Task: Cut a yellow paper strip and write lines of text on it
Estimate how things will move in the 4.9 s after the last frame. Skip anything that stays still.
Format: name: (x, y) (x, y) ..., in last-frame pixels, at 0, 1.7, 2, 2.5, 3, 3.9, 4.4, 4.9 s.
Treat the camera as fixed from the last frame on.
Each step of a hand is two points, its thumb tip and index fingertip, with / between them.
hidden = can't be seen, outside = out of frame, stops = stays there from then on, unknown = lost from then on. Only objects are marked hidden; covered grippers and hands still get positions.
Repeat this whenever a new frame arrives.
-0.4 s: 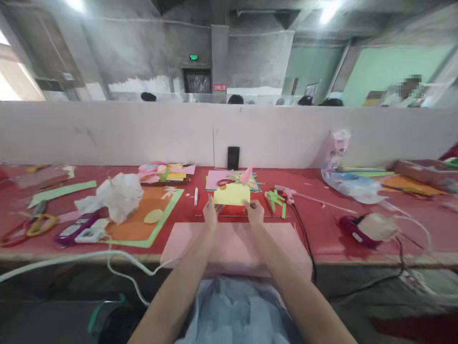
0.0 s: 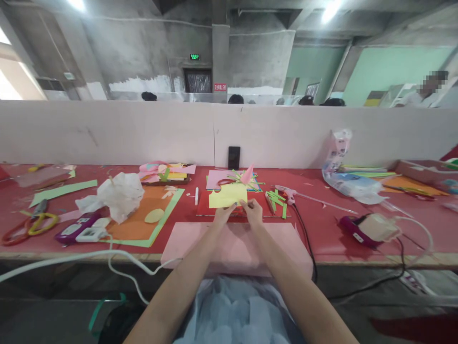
yellow paper sheet with cut-outs: (229, 197) (228, 198) (228, 198) (229, 196) (227, 198) (234, 195) (236, 196) (238, 196)
left hand: (237, 204)/(234, 201) (239, 203)/(235, 201) (240, 204)/(237, 205) (240, 204)/(238, 208) (241, 205)/(241, 208) (222, 196)/(223, 200) (220, 196)/(225, 202) (224, 197)/(231, 203)

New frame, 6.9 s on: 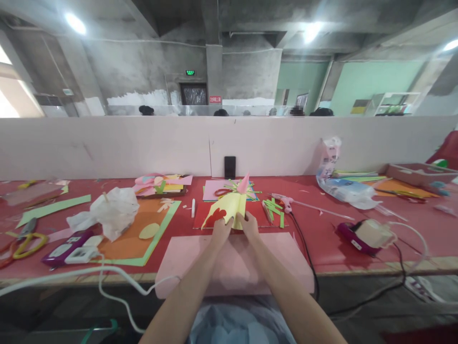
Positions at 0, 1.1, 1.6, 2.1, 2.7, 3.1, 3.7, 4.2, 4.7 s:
yellow paper sheet with cut-outs: (228, 207) (210, 203) (210, 202) (211, 203) (211, 202) (211, 203) (216, 210) (209, 208) (209, 208)
scissors with red and yellow handles: (225, 191) hidden hidden (240, 175) (244, 201) (242, 202) (249, 192) (227, 204) (222, 207)
left hand: (234, 218)/(228, 225) (218, 212)/(223, 219) (218, 212)/(222, 218) (219, 212)/(222, 217) (219, 211)/(223, 218) (220, 211)/(223, 217) (226, 216)/(220, 211) (225, 208)/(229, 209) (222, 209)/(222, 209)
right hand: (238, 214)/(240, 220) (218, 199)/(219, 196) (223, 197)/(223, 198) (251, 173)/(246, 180) (248, 214)/(247, 215) (241, 216)/(244, 213) (256, 205)/(252, 208) (240, 219)/(237, 224) (239, 218)/(241, 231)

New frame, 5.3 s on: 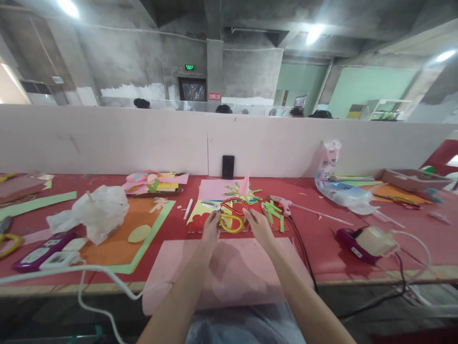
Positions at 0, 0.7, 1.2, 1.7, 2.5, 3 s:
right hand: (245, 210)/(247, 223) (256, 213)/(255, 223) (258, 225)/(257, 221) (259, 210)/(259, 206) (262, 210)/(261, 210) (281, 210)/(272, 219)

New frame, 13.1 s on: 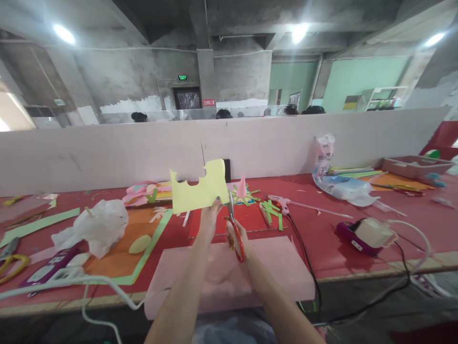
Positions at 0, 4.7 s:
right hand: (228, 222)/(224, 219) (235, 222)/(227, 242)

